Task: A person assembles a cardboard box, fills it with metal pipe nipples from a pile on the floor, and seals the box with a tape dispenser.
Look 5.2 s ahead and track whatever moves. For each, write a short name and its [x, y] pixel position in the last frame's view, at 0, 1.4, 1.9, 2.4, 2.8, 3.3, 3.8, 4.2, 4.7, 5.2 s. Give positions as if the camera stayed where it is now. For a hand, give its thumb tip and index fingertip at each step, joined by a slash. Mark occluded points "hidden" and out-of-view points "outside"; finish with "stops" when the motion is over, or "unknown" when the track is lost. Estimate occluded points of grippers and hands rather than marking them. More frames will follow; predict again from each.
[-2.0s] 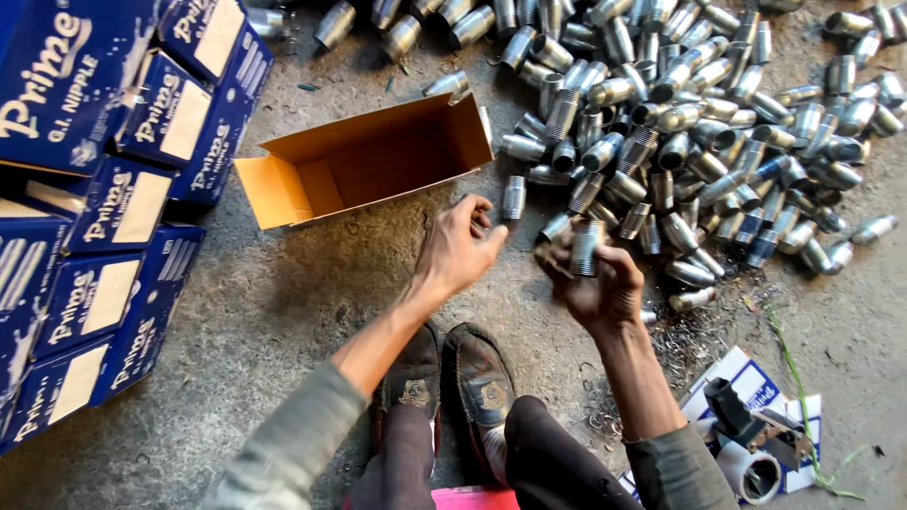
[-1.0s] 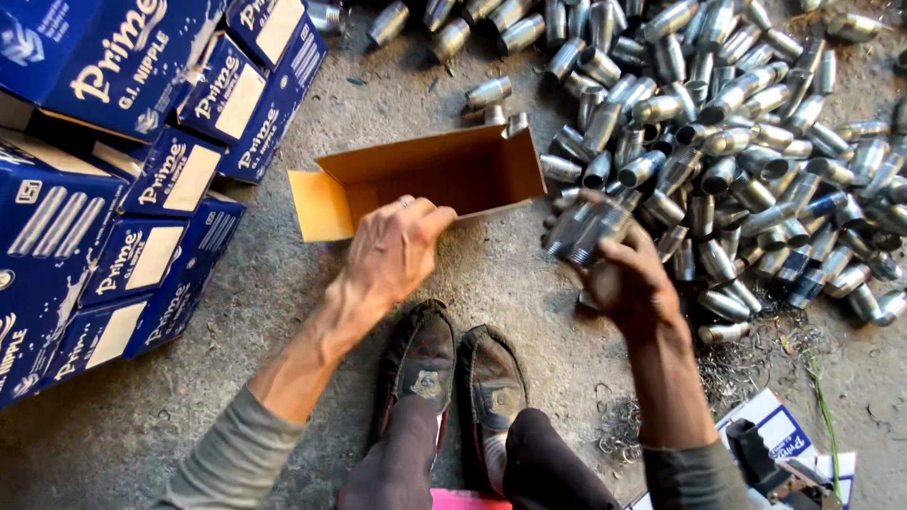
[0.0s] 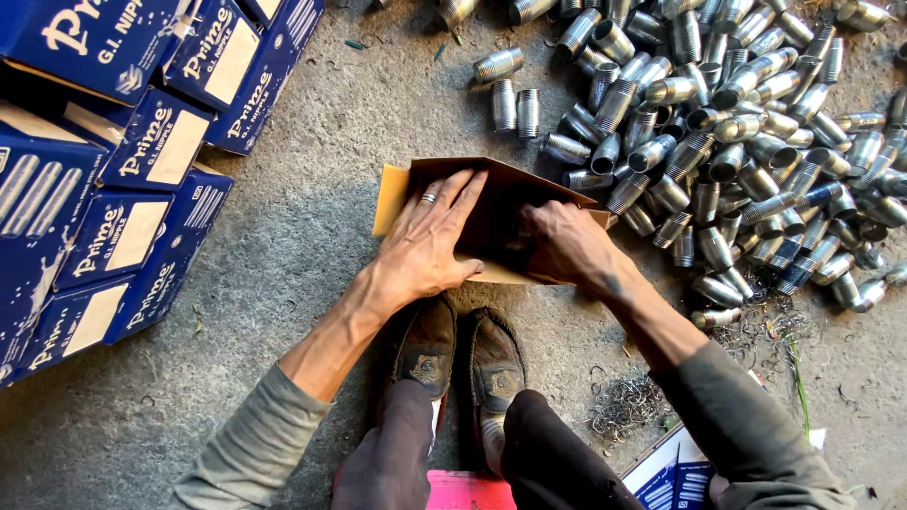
bunch of metal pipe nipples: hidden hidden hidden hidden [596, 279] [591, 233] [678, 255] [670, 271] [671, 235] [544, 244]
left hand: [474, 271]/[481, 171] [497, 272]/[520, 253] [495, 293]/[511, 257] [523, 282]/[511, 256] [536, 253]/[509, 231] [528, 226]/[510, 214] [657, 227]/[664, 205] [632, 206]/[633, 201] [680, 248]/[686, 238] [565, 173]/[606, 230]
right hand: [534, 249]/[527, 232] [524, 168]/[533, 178] [470, 165]/[503, 183] [524, 154]/[542, 142] [595, 306]/[598, 274] [594, 244]/[583, 229] [685, 247]/[686, 235] [682, 267]/[681, 257] [641, 269]/[657, 223] [530, 281]/[540, 206]

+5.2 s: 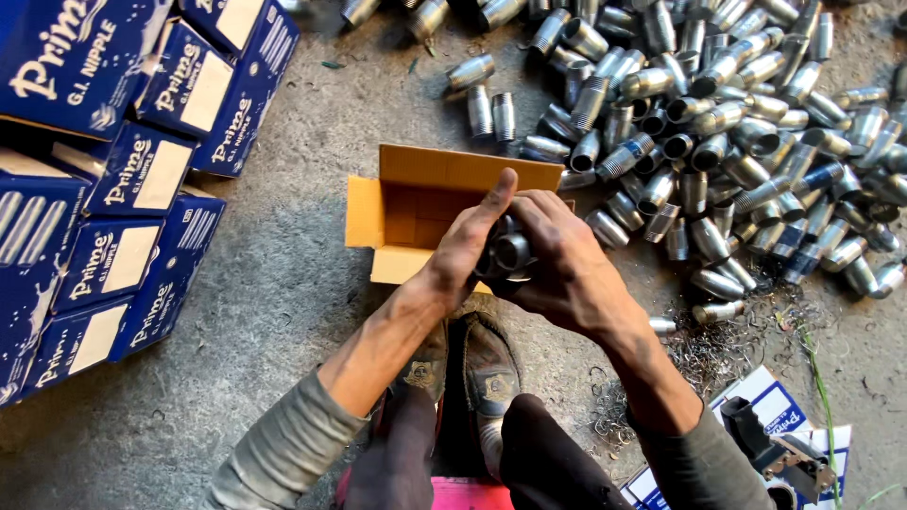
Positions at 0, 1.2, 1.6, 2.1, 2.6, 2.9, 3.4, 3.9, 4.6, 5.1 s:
bunch of metal pipe nipples: [505, 249] [436, 233] [444, 227] [451, 228] [463, 232] [462, 219] stops
bunch of metal pipe nipples: hidden hidden hidden hidden hidden [610, 221] [616, 219] [601, 219] [668, 210] [616, 201]
left hand: [507, 179]/[560, 232] [444, 182]/[437, 210] [465, 181]/[435, 205] [478, 180]/[436, 205] [476, 191]/[436, 207] [475, 200]/[439, 208] [471, 216]/[439, 206] [454, 226]/[437, 209] [492, 230]/[487, 223] [508, 233]/[517, 237]
right hand: [493, 286]/[495, 212] [480, 261]/[474, 212] [488, 247]/[485, 227] [481, 241]/[476, 222] [487, 263]/[480, 229] [655, 185]/[677, 192] [616, 233]/[638, 215] [588, 245]/[619, 207] [662, 228]/[697, 159] [561, 239]/[625, 150]

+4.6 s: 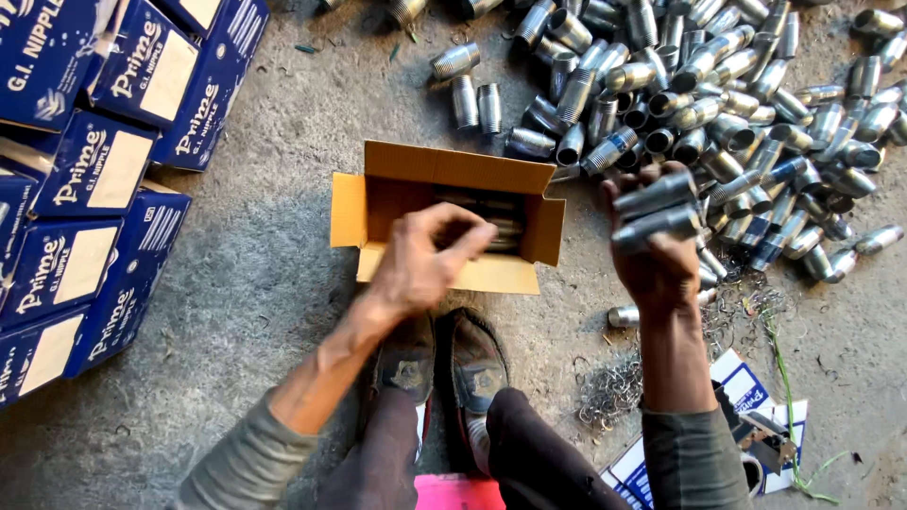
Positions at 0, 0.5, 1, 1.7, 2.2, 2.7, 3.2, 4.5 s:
bunch of metal pipe nipples: [655, 213] [617, 207] [442, 229] [390, 229] [384, 231] [385, 232] [392, 218] [392, 218]
bunch of metal pipe nipples: hidden hidden hidden hidden hidden hidden [601, 165] [639, 152]
left hand: [487, 234]/[480, 226] [502, 237]/[510, 240] [503, 350]/[505, 328] [320, 225]/[320, 221] [335, 216]/[325, 212] [347, 222]/[335, 215] [425, 128]/[414, 105] [497, 87]/[476, 52]
right hand: [648, 230]/[680, 163] [560, 244]/[622, 155] [433, 270]/[429, 200] [406, 239]/[401, 222] [394, 249]/[381, 217] [399, 239]/[392, 228] [602, 190]/[597, 148] [619, 154]/[617, 137]

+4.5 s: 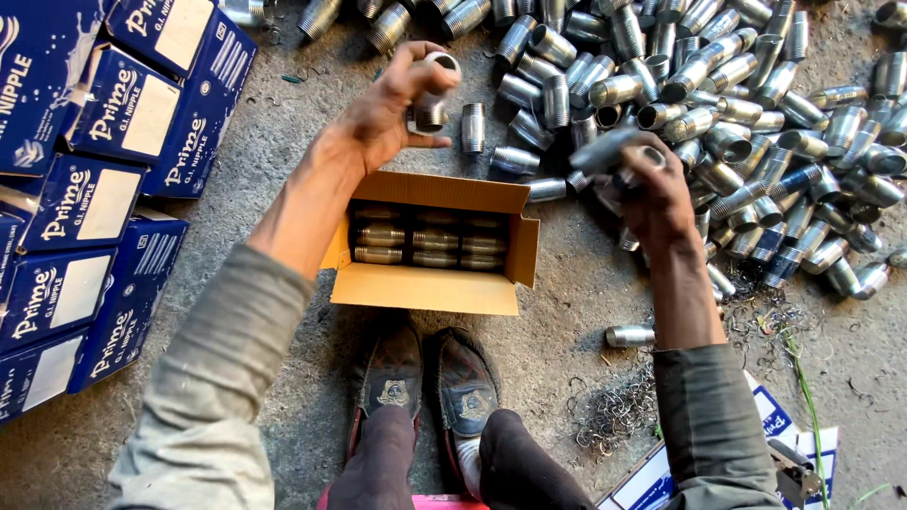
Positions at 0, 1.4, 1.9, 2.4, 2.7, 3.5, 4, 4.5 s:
metal pipe nipple: [437, 71] [363, 238] [373, 240] [379, 254] stops
metal pipe nipple: [429, 111] [319, 222] [229, 239] [393, 236] [542, 223] [565, 169] hidden hidden
bunch of metal pipe nipples: [618, 156] [384, 265] [407, 265] [426, 264] [426, 264] [465, 258] [429, 261] [455, 264]
left hand: [458, 97]/[444, 61] [351, 256]/[350, 200] [174, 230]/[212, 181] [380, 281]/[389, 209] [431, 237]/[416, 218] [492, 268]/[464, 229] [389, 237]/[379, 205] [429, 241]/[405, 213]
right hand: [599, 159]/[600, 140] [368, 289]/[363, 216] [352, 265]/[337, 221] [410, 264]/[407, 210] [523, 220]/[515, 201] [559, 191]/[581, 160] [437, 245]/[434, 204] [517, 169]/[514, 146]

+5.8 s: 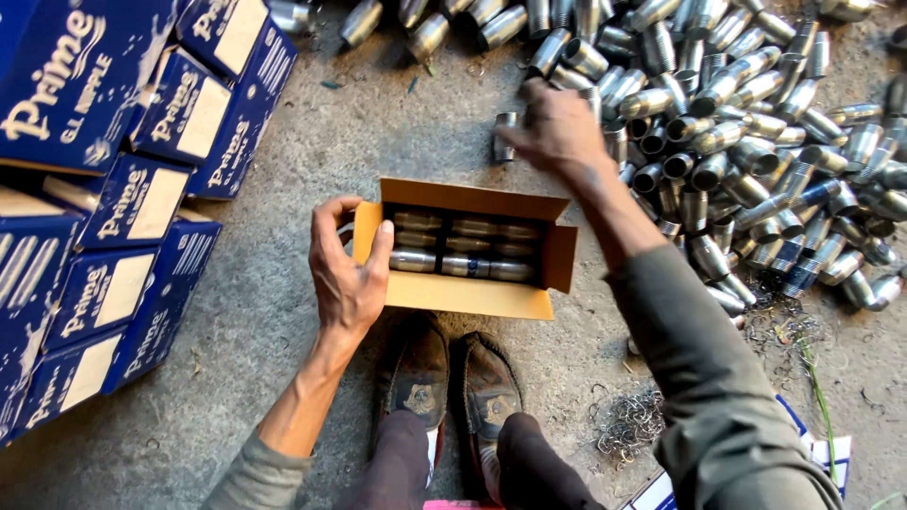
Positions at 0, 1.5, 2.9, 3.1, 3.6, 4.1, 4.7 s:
bunch of metal pipe nipples: [546, 106] [711, 130] [542, 234] [523, 245] [462, 242] [445, 232] [463, 243]
left hand: [379, 226]/[357, 208] [404, 233]/[362, 204] [394, 234]/[355, 208] [393, 236]/[352, 204] [392, 235]/[350, 203] [372, 232]/[361, 213] [366, 233]/[371, 237]
right hand: [500, 125]/[517, 99] [697, 117]/[720, 89] [547, 245]/[541, 192] [545, 261]/[534, 221] [472, 270]/[468, 234] [447, 260]/[441, 223] [675, 176]/[700, 149]

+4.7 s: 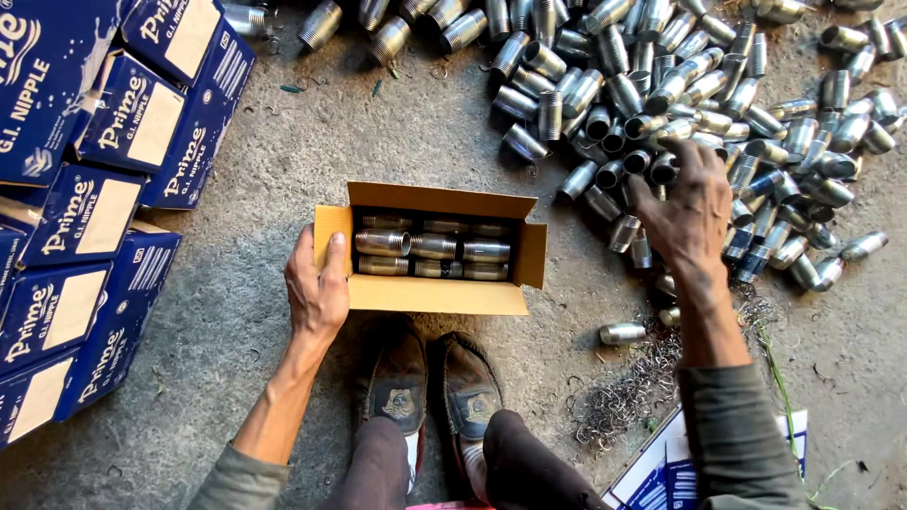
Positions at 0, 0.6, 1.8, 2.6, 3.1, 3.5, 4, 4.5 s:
dark metal pipe nipple: hidden [659, 157] [497, 227] [496, 227] [496, 227] [496, 227] [496, 227] [488, 228]
metal pipe nipple: hidden hidden hidden [623, 230] [621, 233] [584, 236] [438, 244] [440, 224]
left hand: [334, 240]/[340, 243] [363, 235]/[329, 207] [430, 263]/[436, 243] [469, 281]/[468, 261] [465, 283]/[466, 266] [463, 281]/[456, 269] [396, 260]/[383, 242] [419, 258]/[404, 224]
right hand: [634, 174]/[656, 148] [652, 165]/[657, 152] [494, 256]/[496, 218] [622, 229]/[623, 176] [628, 241]/[634, 228] [599, 247]/[615, 227] [499, 266]/[508, 263] [490, 243]/[496, 230]

